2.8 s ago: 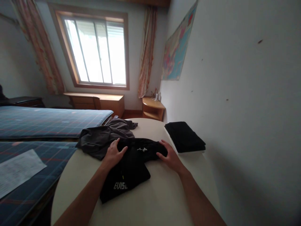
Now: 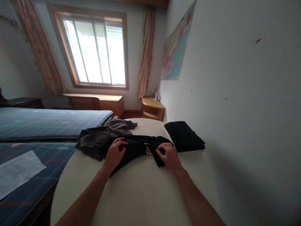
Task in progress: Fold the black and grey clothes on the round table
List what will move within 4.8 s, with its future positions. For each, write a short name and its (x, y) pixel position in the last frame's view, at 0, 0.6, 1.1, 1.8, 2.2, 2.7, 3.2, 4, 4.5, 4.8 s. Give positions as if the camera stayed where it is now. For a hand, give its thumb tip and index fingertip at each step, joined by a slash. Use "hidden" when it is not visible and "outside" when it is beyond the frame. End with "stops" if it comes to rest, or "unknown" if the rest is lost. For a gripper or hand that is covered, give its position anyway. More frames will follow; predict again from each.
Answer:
left hand: (124, 147)/(127, 145) (116, 141)/(118, 138) unknown
right hand: (157, 150)/(157, 150) (164, 144)/(164, 144) (165, 146)/(164, 140) (164, 148)/(165, 143) (165, 146)/(166, 139) (173, 142)/(172, 140) (174, 142)/(173, 140) (164, 146)/(162, 144) (160, 150)/(157, 147) (162, 148)/(160, 148)

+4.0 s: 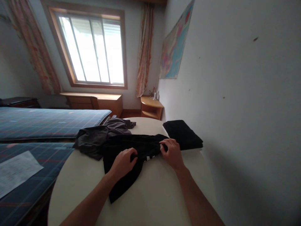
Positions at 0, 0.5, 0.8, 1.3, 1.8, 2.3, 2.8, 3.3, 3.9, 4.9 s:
black T-shirt with white print: (135, 153) (136, 153) (137, 154) (138, 154) (139, 155) (140, 156) (141, 157) (141, 157) (141, 159) (142, 160)
left hand: (135, 158)/(136, 156) (136, 158)/(139, 157) (137, 153)/(138, 151) (135, 154)/(138, 154) (138, 154)/(138, 153) (137, 156)/(140, 156) (136, 159)/(140, 156) (136, 160)/(139, 159) (139, 155)/(141, 152) (142, 157)/(143, 155)
right hand: (163, 145)/(160, 143) (159, 149)/(155, 145) (161, 146)/(159, 146) (157, 150)/(155, 147) (155, 148)/(154, 147) (156, 150)/(153, 145) (150, 151)/(148, 149) (161, 143)/(159, 141) (163, 142)/(162, 142) (148, 155)/(146, 154)

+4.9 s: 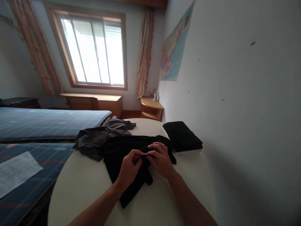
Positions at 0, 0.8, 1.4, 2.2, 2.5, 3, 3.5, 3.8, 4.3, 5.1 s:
left hand: (142, 158)/(143, 156) (144, 155)/(145, 157) (143, 155)/(144, 154) (144, 158)/(145, 157) (145, 157)/(144, 159) (143, 157)/(145, 157) (144, 155)/(143, 157) (142, 154)/(143, 154) (141, 152)/(140, 155) (140, 151)/(141, 156)
right hand: (148, 156)/(146, 155) (149, 155)/(147, 155) (150, 155)/(148, 153) (150, 156)/(149, 155) (150, 156)/(149, 155) (149, 156)/(148, 155) (149, 156)/(149, 153) (154, 154)/(150, 150) (153, 153)/(153, 152) (155, 151)/(153, 150)

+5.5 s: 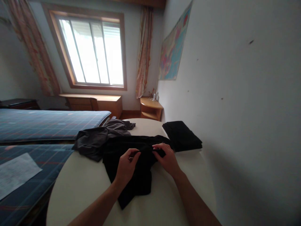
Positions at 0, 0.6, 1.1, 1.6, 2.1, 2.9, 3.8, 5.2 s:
black T-shirt with white print: (140, 163) (137, 162) (137, 162) (138, 161) (141, 165) (138, 158) (140, 159) (149, 150)
left hand: (140, 152)/(139, 152) (127, 147)/(129, 147) (129, 146)/(130, 148) (134, 148)/(135, 148) (142, 155)/(142, 155) (141, 170)/(147, 158) (151, 185)/(149, 164) (123, 153)/(126, 150)
right hand: (155, 151)/(153, 148) (155, 149)/(154, 149) (156, 151)/(157, 149) (155, 151)/(153, 151) (147, 155)/(143, 153) (168, 140)/(167, 140) (182, 138)/(181, 138) (191, 139)/(190, 137)

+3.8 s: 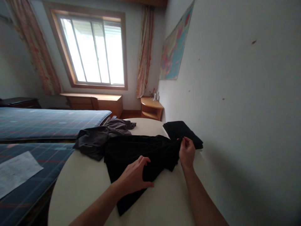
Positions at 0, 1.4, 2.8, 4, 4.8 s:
black T-shirt with white print: (141, 159) (150, 150) (150, 149) (146, 146) (141, 181)
left hand: (151, 185)/(149, 164) (124, 153)/(127, 149) (116, 137)/(114, 135) (107, 127)/(107, 126) (91, 207)/(92, 207)
right hand: (183, 138)/(182, 138) (192, 139)/(191, 137) (192, 138)/(191, 137) (188, 134)/(188, 133) (210, 205)/(206, 200)

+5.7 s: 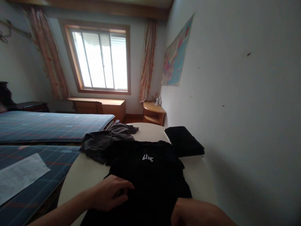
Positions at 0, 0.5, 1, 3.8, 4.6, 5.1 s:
black T-shirt with white print: (143, 181) (144, 179) (141, 169) (140, 171) (139, 173) (139, 175)
left hand: (125, 196)/(134, 189) (128, 148)/(130, 148) (120, 127)/(121, 128) (110, 126)/(110, 125) (126, 148)/(127, 137) (140, 156)/(137, 148)

